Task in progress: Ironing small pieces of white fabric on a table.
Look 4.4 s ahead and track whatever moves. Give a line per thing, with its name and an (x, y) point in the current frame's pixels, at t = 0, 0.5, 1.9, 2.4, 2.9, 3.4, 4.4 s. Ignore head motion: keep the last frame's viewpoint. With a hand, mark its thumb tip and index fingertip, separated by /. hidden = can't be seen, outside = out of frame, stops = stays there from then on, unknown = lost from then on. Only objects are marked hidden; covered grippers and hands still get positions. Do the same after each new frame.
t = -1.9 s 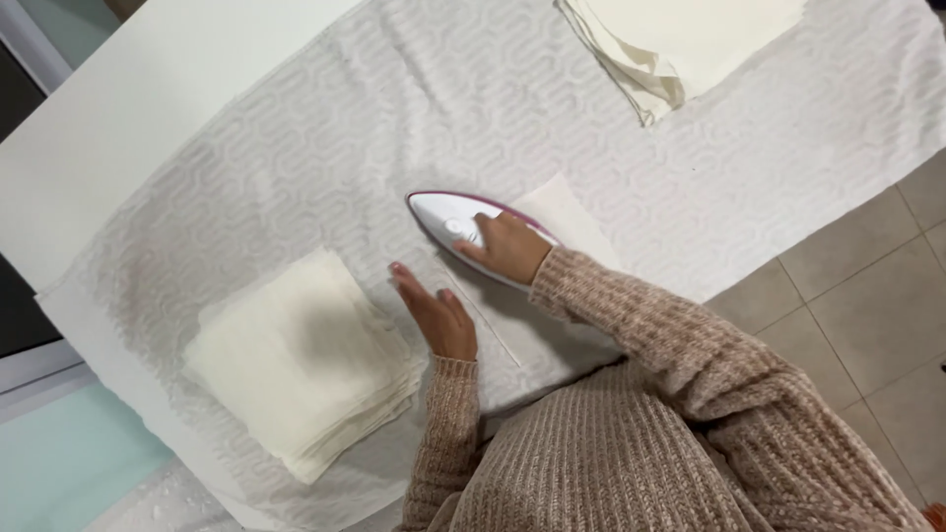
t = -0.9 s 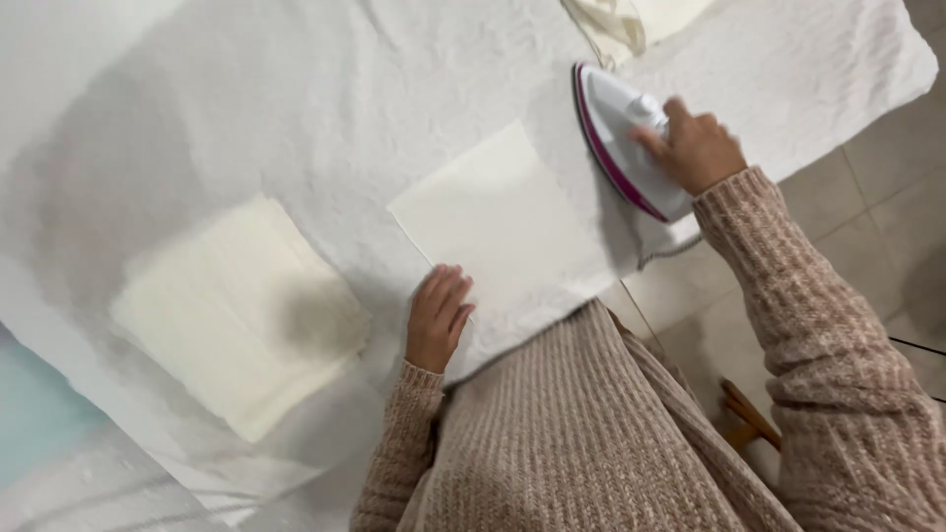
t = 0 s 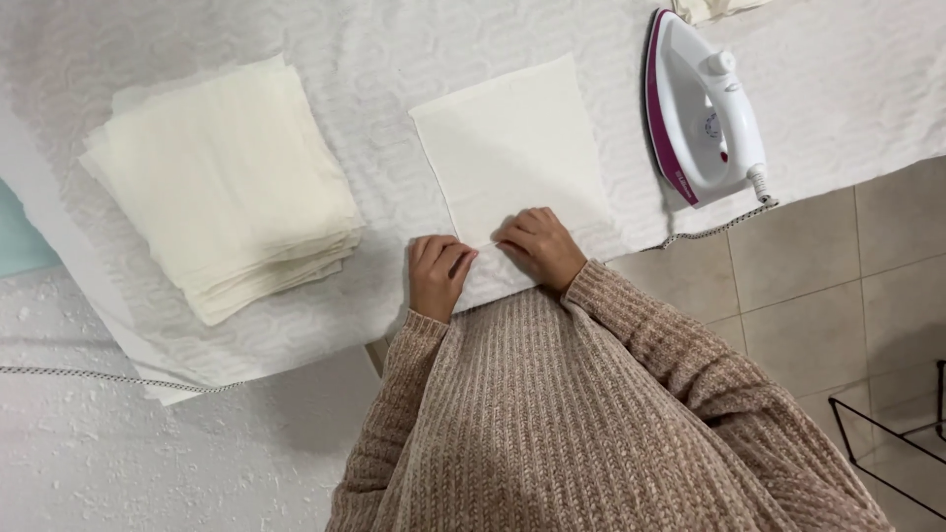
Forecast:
white and magenta iron: (704, 111) (704, 111) (704, 111) (687, 105) (688, 213) (662, 208) (596, 208)
small white fabric square: (510, 158) (506, 155) (502, 157) (500, 141) stops
left hand: (474, 249)/(468, 252) (474, 249)/(467, 253) (591, 277)/(596, 229) (587, 274)/(583, 223) (586, 271)/(585, 227) (520, 240)/(527, 219) (461, 242)/(450, 247)
right hand: (497, 243)/(498, 239) (583, 221)/(585, 215) (597, 212)/(609, 205) (698, 115)/(719, 91) (696, 233)/(714, 210) (661, 236)/(679, 210) (589, 237)/(615, 210)

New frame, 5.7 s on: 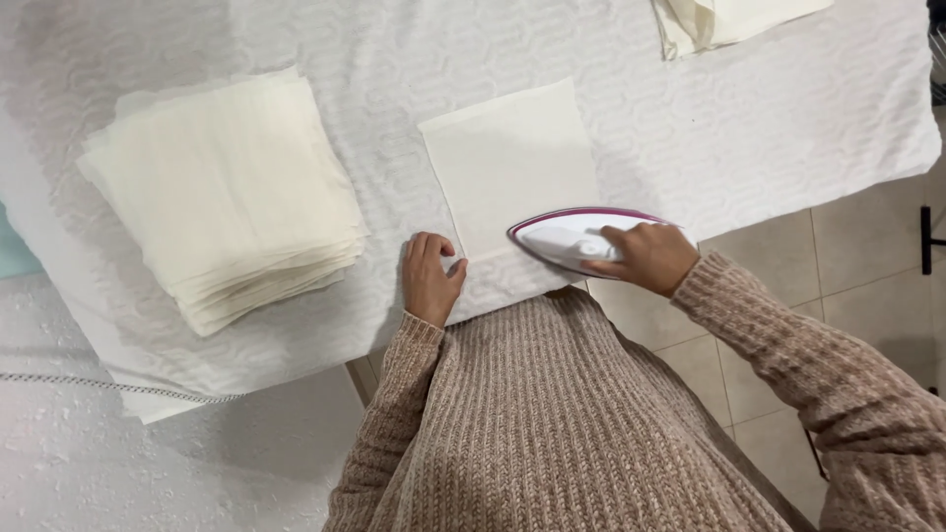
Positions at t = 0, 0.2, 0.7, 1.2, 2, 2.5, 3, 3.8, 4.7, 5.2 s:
white and magenta iron: (591, 241) (626, 238) (676, 236) (535, 251) (493, 218) (578, 210) (491, 247) (474, 216) (642, 164) (640, 57)
small white fabric square: (511, 168) (511, 168) (511, 168) (511, 168) (511, 168) (511, 168) (511, 168) (511, 168) (457, 143) (441, 83)
left hand: (463, 264)/(448, 256) (464, 261)/(449, 253) (465, 258)/(449, 250) (459, 248)/(444, 237) (421, 221)/(429, 208) (447, 136)/(437, 98) (373, 156)/(360, 120) (384, 201)/(373, 166) (480, 67)/(467, 26) outside
right hand: (586, 263)/(606, 242) (627, 253)/(647, 233) (670, 247)/(693, 239) (531, 259)/(549, 256) (486, 219)/(512, 231) (572, 199)/(593, 225) (482, 251)/(504, 251) (463, 210)/(491, 223) (640, 146)/(659, 170) (494, 52)/outside

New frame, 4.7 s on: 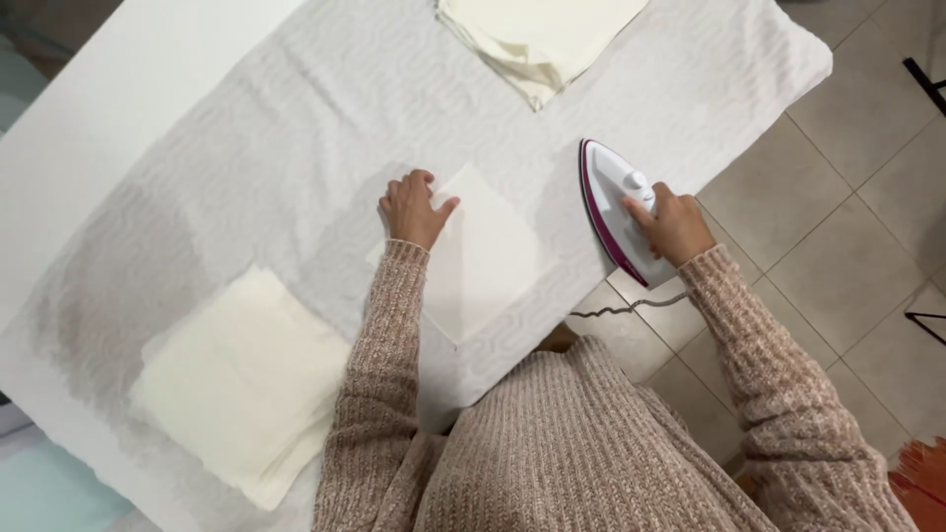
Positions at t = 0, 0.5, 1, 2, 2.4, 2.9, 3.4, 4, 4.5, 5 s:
white and magenta iron: (627, 211) (575, 142) (575, 142) (575, 142) (575, 142) (575, 142) (575, 142) (575, 142) (673, 109) (549, 186)
small white fabric square: (466, 254) (429, 219) (475, 48) outside stops
small white fabric square: (244, 381) (244, 381) (244, 381) (203, 293) (186, 292) (325, 161) (502, 95) (478, 154) (458, 147) (374, 126)
left hand: (454, 202)/(429, 181) (423, 140)/(415, 122) outside (220, 346)/(218, 332) (224, 320)/(217, 308) (226, 177)/(222, 158) (429, 99)/(430, 96) (404, 182)/(417, 172) (422, 190)/(392, 159) (412, 177)/(384, 155)
right hand: (616, 202)/(645, 208) (459, 205)/(462, 147) outside (242, 319)/(224, 319) (229, 291)/(223, 290) (400, 43)/(396, 40) (545, 201)/(534, 200) (488, 265)/(493, 268) (672, 104)/(691, 93) (536, 185)/(563, 183)

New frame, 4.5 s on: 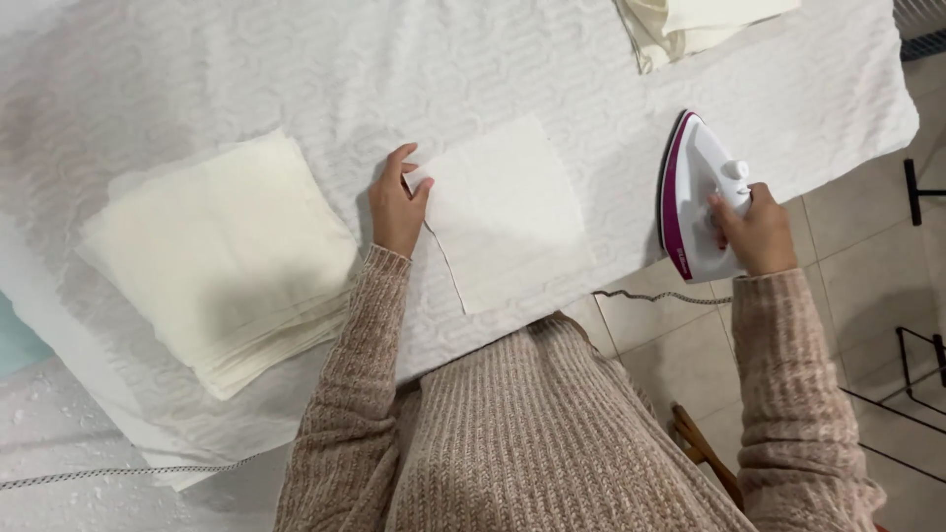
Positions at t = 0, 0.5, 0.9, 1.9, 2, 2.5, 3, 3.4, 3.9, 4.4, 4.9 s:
white and magenta iron: (707, 199) (562, 234) (489, 209) (448, 163) (466, 181) (488, 167) (440, 201) (467, 264) (523, 249) (601, 225) (608, 184)
small white fabric square: (503, 216) (432, 209) (432, 209) (432, 209) (432, 209) (432, 209) (432, 209) (432, 209) (432, 209) (432, 209) (442, 234)
left hand: (430, 185)/(410, 142) (425, 169)/(403, 136) (403, 184)/(374, 147) (408, 184)/(389, 147) (419, 185)/(401, 146) (433, 185)/(411, 144) (356, 243)/(308, 213) (350, 241)/(310, 211) (475, 254)/(455, 217) (437, 248)/(411, 214) (379, 185)/(366, 169)
right hand: (711, 201)/(732, 196) (553, 236)/(578, 240) (478, 214)/(500, 211) (439, 159)/(469, 163) (450, 170)/(479, 173) (473, 159)/(508, 163) (426, 213)/(455, 201) (450, 262)/(477, 255) (511, 242)/(540, 239) (594, 224)/(623, 219) (396, 180)/(389, 140)

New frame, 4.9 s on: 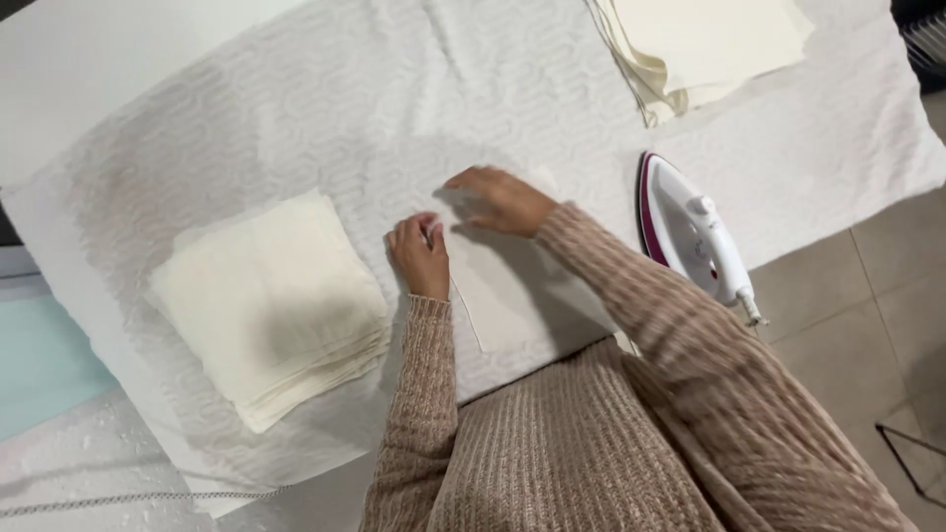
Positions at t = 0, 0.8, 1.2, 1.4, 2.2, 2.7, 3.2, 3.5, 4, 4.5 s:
white and magenta iron: (692, 236) (692, 236) (692, 236) (692, 236) (692, 236) (692, 236) (692, 236) (692, 236) (692, 236) (646, 229)
small white fabric square: (520, 266) (515, 347) (491, 284) (494, 251) (506, 235) (508, 243) (503, 245) (499, 249) (497, 261) (497, 261)
left hand: (442, 228)/(430, 215) (423, 273)/(428, 260) (445, 211)/(444, 203) (444, 190)/(446, 181) (439, 182)/(451, 181) (447, 189)/(466, 179) (561, 264)/(557, 219) (560, 260)/(558, 216) (560, 260)/(557, 217) (557, 267)/(556, 224)
right hand: (461, 222)/(454, 187) (589, 303)/(582, 295) (557, 248)/(562, 240) (556, 221)/(559, 216) (563, 224)/(559, 222) (566, 224)/(560, 222) (565, 224)/(561, 221) (565, 225)/(561, 222) (617, 218)/(617, 208) (640, 234)/(665, 240)

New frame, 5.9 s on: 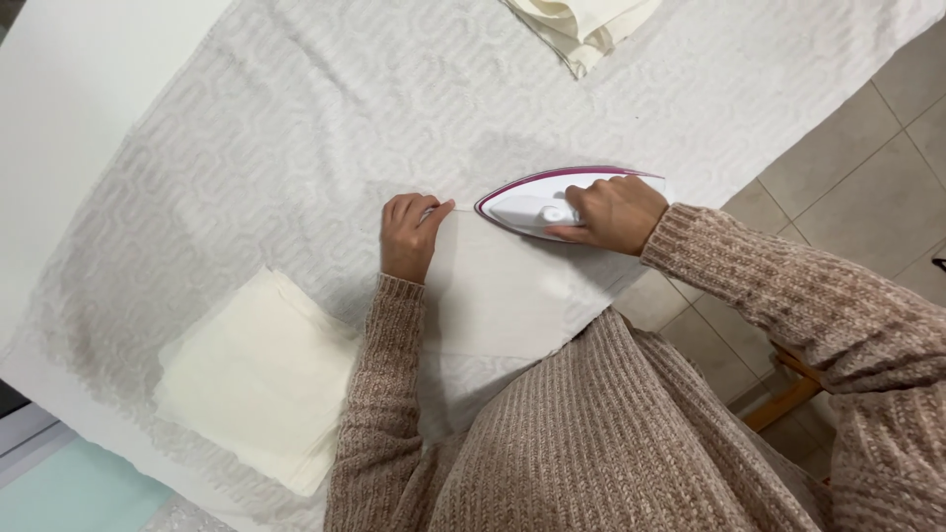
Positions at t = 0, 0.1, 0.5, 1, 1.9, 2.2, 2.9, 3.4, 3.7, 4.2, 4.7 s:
white and magenta iron: (562, 205) (555, 203) (537, 197) (497, 187) (496, 191) (543, 203) (656, 189) (664, 152) stops
small white fabric square: (503, 281) (503, 281) (503, 281) (503, 281) (503, 281) (503, 281) (503, 281) (492, 262) (468, 238) (446, 179) (450, 174)
left hand: (445, 206)/(448, 203) (439, 203)/(443, 201) (415, 197)/(418, 194) (382, 202)/(394, 184) (383, 208)/(373, 175) (407, 208)/(418, 173) (449, 195)/(447, 162) (470, 205)/(462, 193) (413, 186)/(406, 144) (386, 161)/(351, 120) (377, 176)/(374, 160)
right hand: (553, 232)/(584, 212) (545, 231)/(577, 210) (526, 221)/(557, 202) (478, 208)/(511, 189) (478, 202)/(509, 182) (532, 214)/(563, 199) (651, 189)/(685, 184) (482, 216)/(480, 170) (496, 172)/(490, 157) (467, 102)/(461, 76) (508, 118)/(499, 112)

